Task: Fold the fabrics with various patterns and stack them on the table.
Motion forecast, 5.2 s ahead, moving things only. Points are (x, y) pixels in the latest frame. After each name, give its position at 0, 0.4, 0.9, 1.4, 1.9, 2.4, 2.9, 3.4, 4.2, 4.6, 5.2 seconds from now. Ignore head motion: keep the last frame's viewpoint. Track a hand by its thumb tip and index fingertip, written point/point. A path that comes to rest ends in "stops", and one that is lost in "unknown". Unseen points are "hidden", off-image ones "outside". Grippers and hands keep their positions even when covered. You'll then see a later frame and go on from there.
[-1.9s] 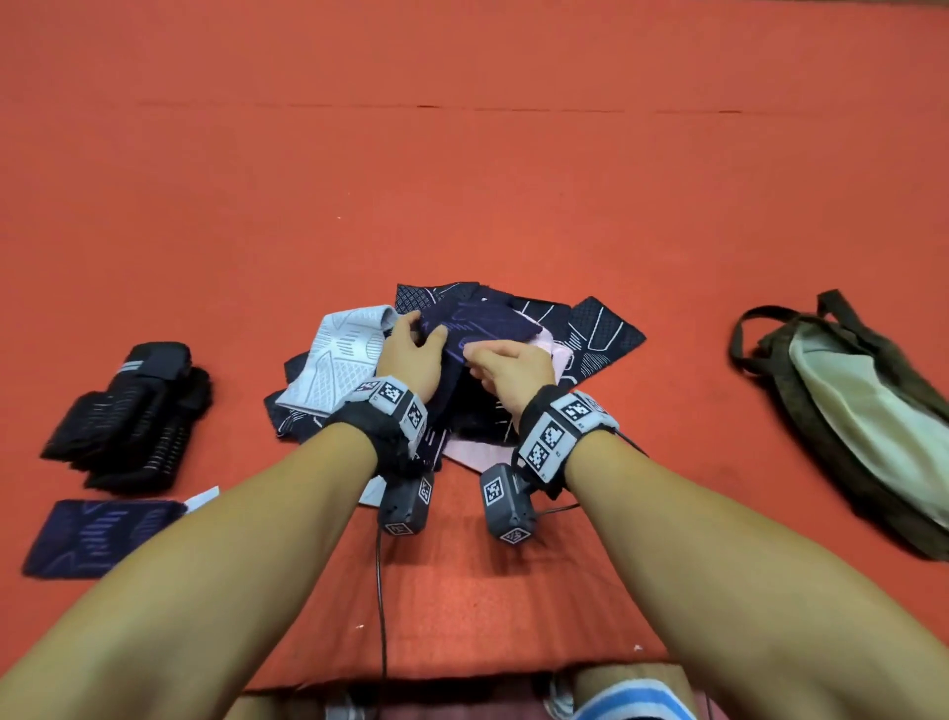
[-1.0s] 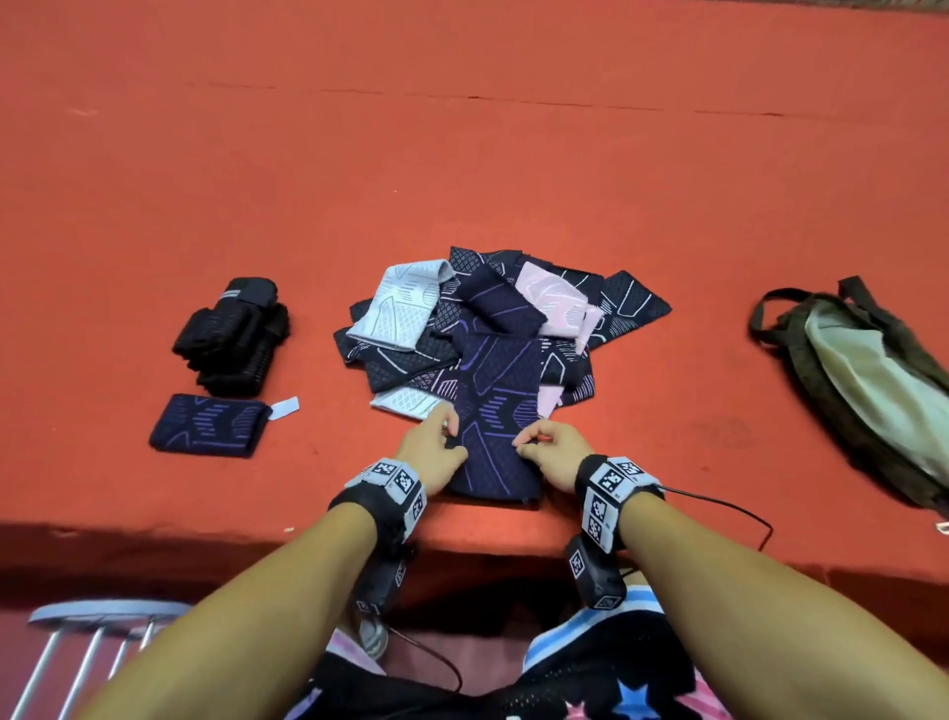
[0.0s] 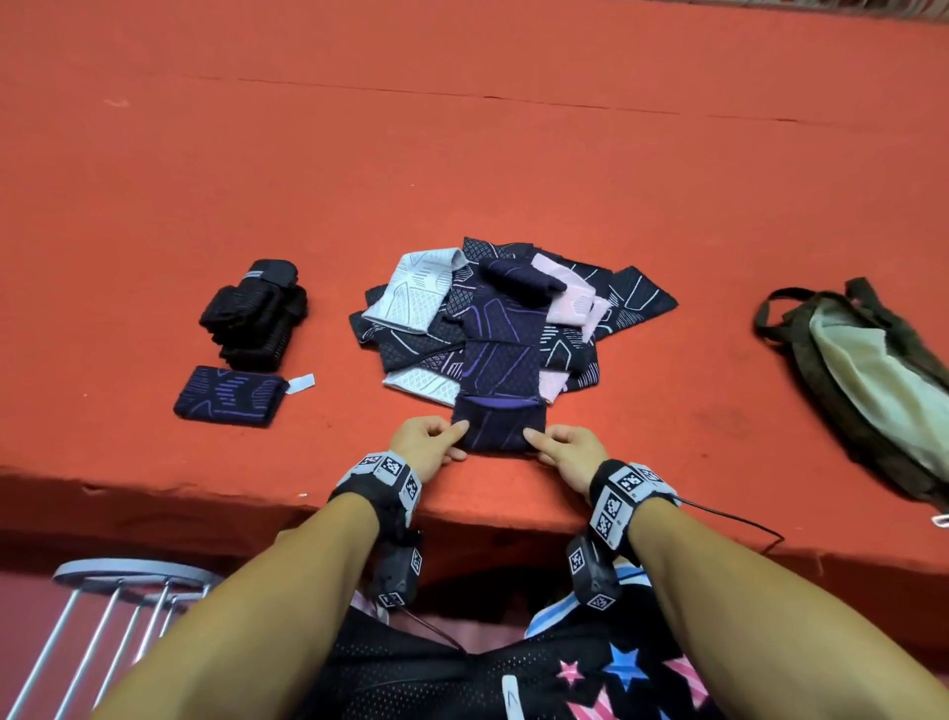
navy sleeve with purple pattern: (498, 401) (500, 396) (499, 395) (497, 392) (498, 411) (493, 411) (472, 386) (218, 367) (224, 381) (232, 377) (232, 377)
left hand: (464, 421)/(452, 442) (469, 420)/(452, 438) (460, 421)/(469, 415) (470, 420)/(466, 427) (471, 430)/(464, 427) (469, 414)/(448, 411) (448, 384)/(435, 390) (196, 370)/(195, 363) (216, 379)/(205, 376) (222, 355)/(213, 354) (379, 314)/(386, 313)
right hand: (522, 430)/(536, 450) (523, 427)/(533, 446) (526, 426)/(518, 417) (530, 428)/(522, 422) (533, 411)/(529, 418) (526, 413)/(534, 412) (508, 397)/(517, 397) (278, 378)/(267, 370) (255, 396)/(250, 390) (325, 346)/(324, 336) (415, 318)/(422, 299)

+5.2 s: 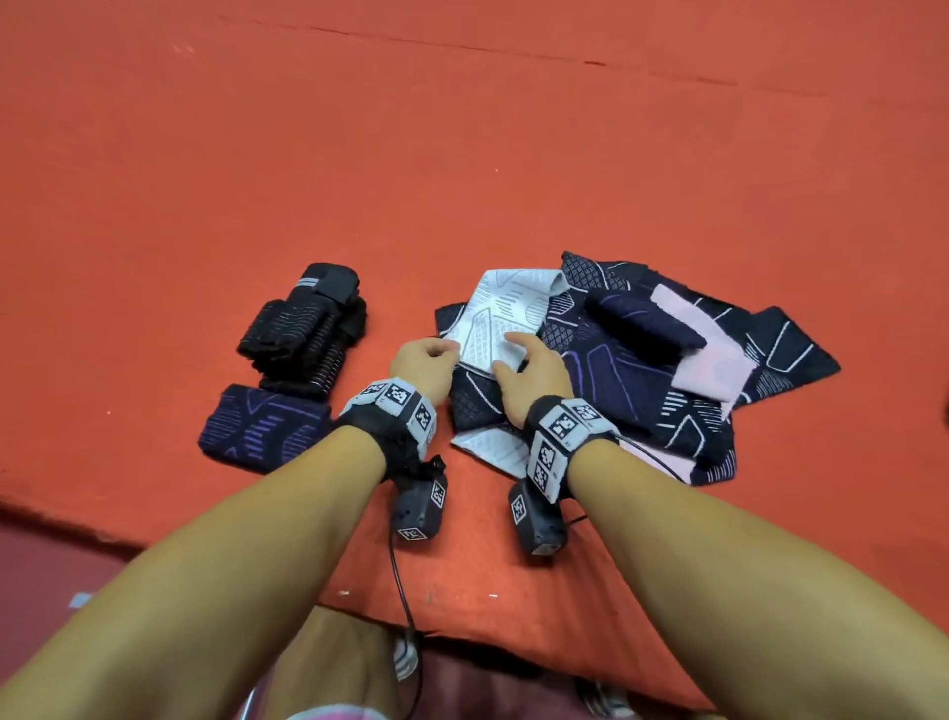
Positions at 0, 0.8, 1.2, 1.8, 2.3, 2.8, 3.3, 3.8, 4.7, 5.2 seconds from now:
white sleeve with grey pattern: (501, 316) (592, 428) (606, 444) (613, 445) (592, 504) (592, 508) (588, 502) (593, 504) (580, 515) (513, 473)
left hand: (453, 351)/(461, 347) (526, 477)/(564, 458) (551, 493)/(555, 477) (576, 468)/(574, 478) (552, 513)/(540, 529) (555, 530)/(535, 523) (539, 563)/(561, 507) (548, 501)/(548, 517) (553, 505)/(534, 503) (469, 453)/(456, 450)
right hand: (498, 361)/(508, 334) (616, 476)/(597, 464) (662, 522)/(627, 482) (632, 522)/(623, 505) (626, 535)/(628, 558) (634, 535)/(650, 531) (633, 537)/(627, 523) (618, 565)/(614, 532) (613, 517)/(627, 522) (544, 492)/(579, 470)

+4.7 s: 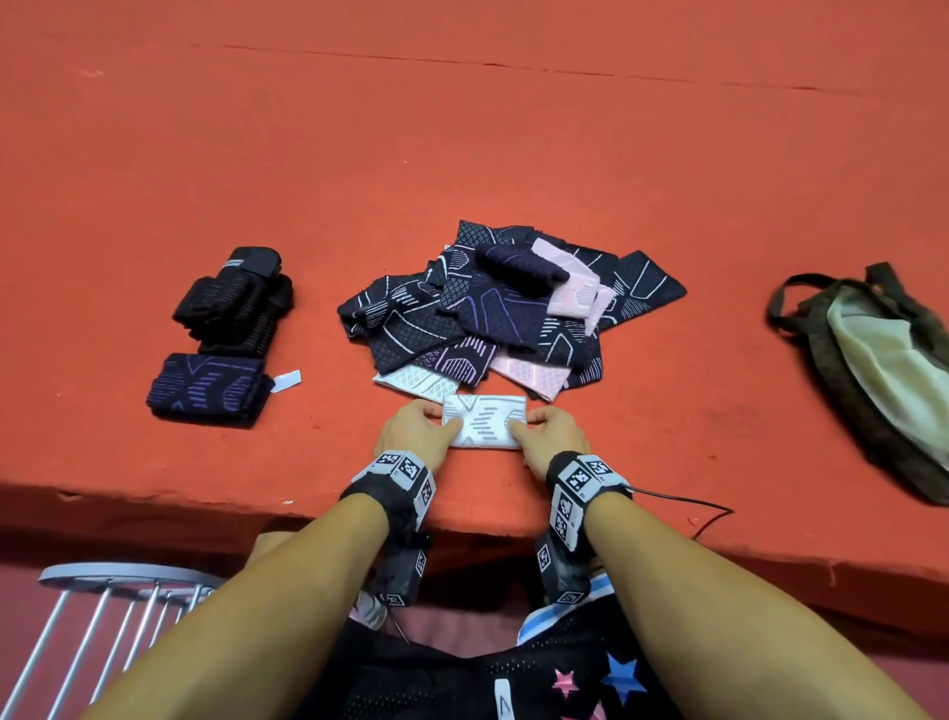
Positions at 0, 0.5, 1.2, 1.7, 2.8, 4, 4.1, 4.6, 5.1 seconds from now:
white sleeve with grey pattern: (483, 422) (413, 384) (169, 359) (204, 374) stops
black sleeve with white pattern: (409, 334) (409, 334) (409, 334) (409, 334) (416, 324) (473, 375) (473, 391) (474, 415) (474, 401)
left hand: (460, 415)/(445, 417) (379, 373)/(369, 373) (160, 351)/(145, 351) (197, 374)/(182, 366) (385, 321)/(374, 302) (420, 374)/(443, 340) (427, 395)/(443, 366) (411, 450)/(436, 426) (433, 437)/(437, 422)
right hand: (509, 420)/(522, 423) (441, 394)/(464, 373) (216, 360)/(214, 349) (230, 384)/(235, 372) (443, 346)/(442, 334) (510, 383)/(503, 350) (512, 405)/(501, 382) (528, 445)/(504, 434) (505, 446)/(506, 434)

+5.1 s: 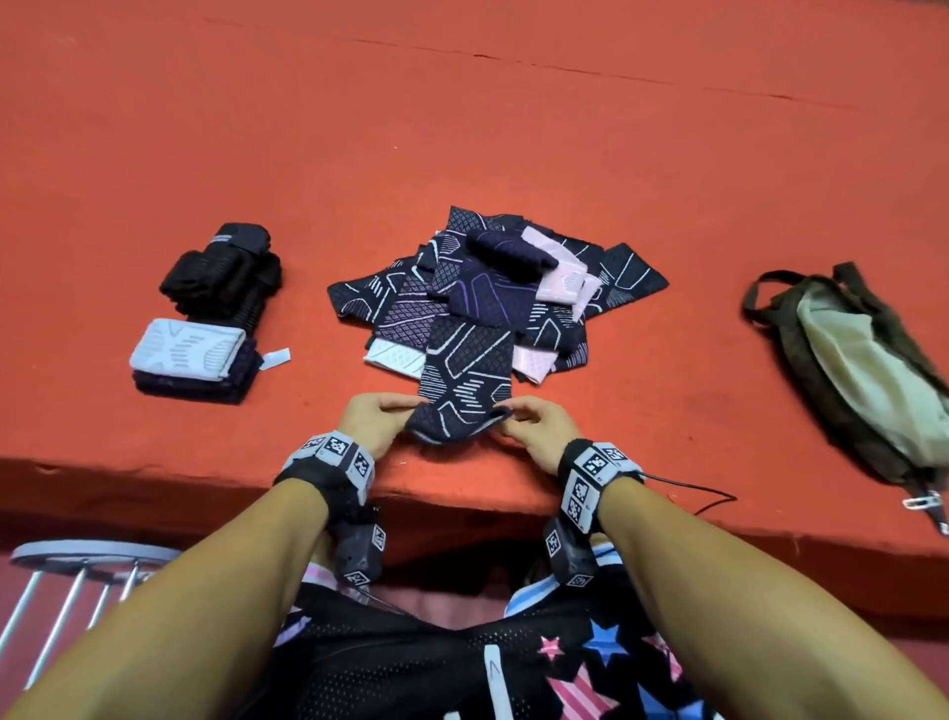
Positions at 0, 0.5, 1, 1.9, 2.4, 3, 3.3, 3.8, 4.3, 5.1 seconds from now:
black sleeve with white pattern: (464, 382) (464, 387) (461, 391) (464, 399) (462, 395) (454, 400) (367, 333) (182, 325) (197, 348) (175, 342)
left hand: (423, 416)/(428, 401) (428, 400)/(412, 427) (424, 408)/(427, 399) (424, 393)/(423, 399) (422, 404)/(418, 403) (426, 389)/(411, 393) (318, 316)/(292, 307) (128, 306)/(135, 308) (177, 341)/(162, 332) (246, 287)/(246, 268)
right hand: (493, 425)/(495, 413) (496, 400)/(516, 431) (498, 412)/(489, 392) (503, 398)/(496, 408) (496, 400)/(501, 403) (481, 405)/(500, 409) (400, 343)/(402, 318) (218, 328)/(217, 327) (214, 356)/(223, 353) (361, 308)/(358, 302)

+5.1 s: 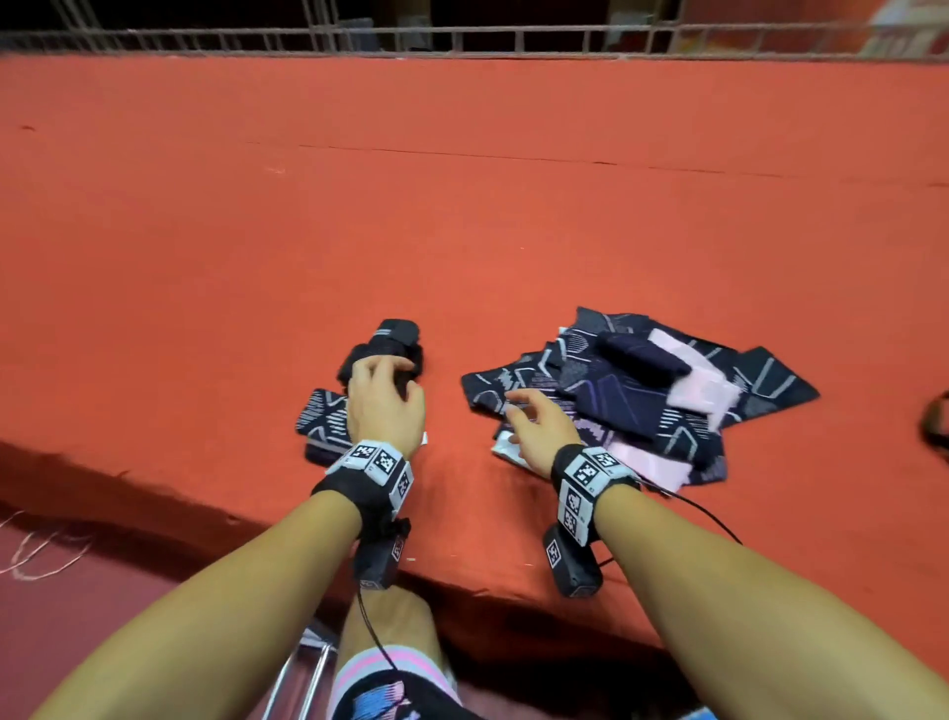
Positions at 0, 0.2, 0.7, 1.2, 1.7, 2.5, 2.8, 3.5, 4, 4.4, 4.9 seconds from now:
navy sleeve with purple pattern: (629, 382) (629, 382) (632, 383) (625, 432) (630, 465) (612, 487) (613, 489) (611, 486) (606, 506) (604, 506) (597, 507)
left hand: (411, 385)/(412, 368) (535, 408)/(538, 390) (607, 408)/(602, 395) (603, 456)/(607, 449) (576, 487)/(579, 485) (570, 508)/(565, 517) (582, 513)/(567, 515) (565, 532)/(579, 490) (565, 495)/(563, 517) (571, 502)/(563, 508) (569, 496)/(553, 505)
right hand: (502, 407)/(497, 400) (572, 406)/(569, 397) (632, 435)/(639, 416) (629, 480)/(625, 461) (671, 528)/(646, 495) (643, 520)/(646, 535) (650, 516)/(660, 537) (640, 538)/(643, 497) (645, 514)/(652, 542) (641, 530)/(645, 530) (642, 511)/(656, 525)

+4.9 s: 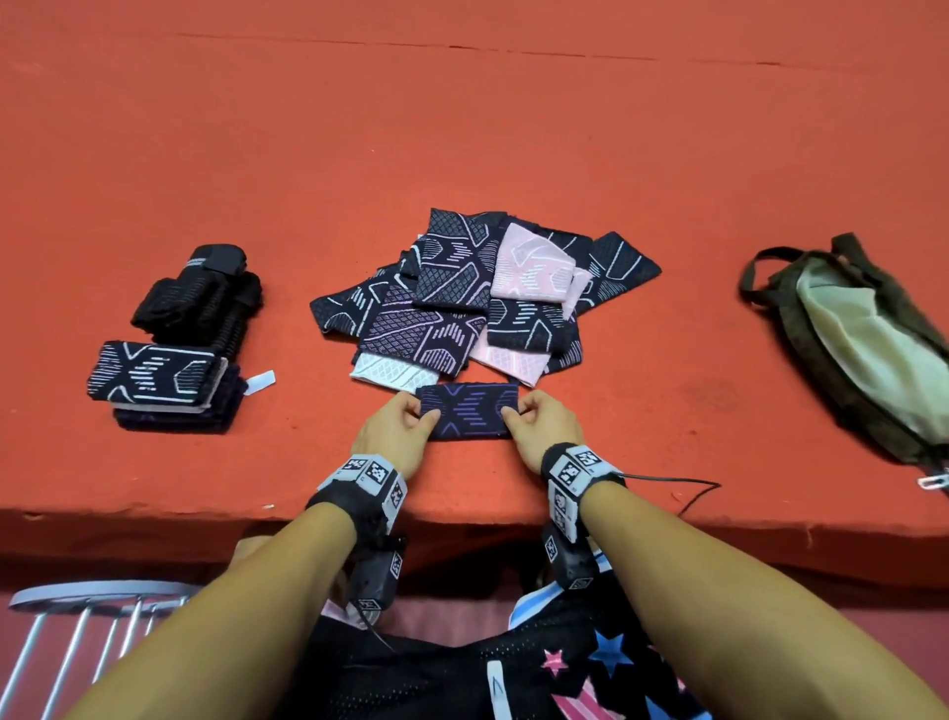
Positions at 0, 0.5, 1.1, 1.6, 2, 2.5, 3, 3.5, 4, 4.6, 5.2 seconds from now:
navy sleeve with purple pattern: (467, 411) (469, 410) (286, 333) (153, 356) (180, 370) (158, 363) (142, 363) stops
black sleeve with pink pattern: (457, 260) (457, 260) (457, 260) (457, 260) (457, 260) (457, 260) (457, 260) (458, 261) (455, 277) (463, 329) (467, 373)
left hand: (434, 406)/(420, 418) (436, 408)/(422, 419) (224, 325)/(213, 332) (82, 347)/(79, 355) (125, 360)/(120, 374) (83, 351)/(73, 345) (230, 297)/(237, 281) (428, 296)/(428, 286) (443, 329)/(448, 323) (416, 389)/(430, 376) (438, 398)/(426, 406)
right hand: (506, 406)/(519, 415) (506, 407)/(521, 415) (326, 344)/(330, 338) (180, 349)/(187, 350) (202, 374)/(214, 371) (178, 360)/(180, 355) (350, 316)/(362, 305) (473, 318)/(476, 309) (478, 315)/(486, 296) (506, 387)/(478, 376) (491, 404)/(483, 407)

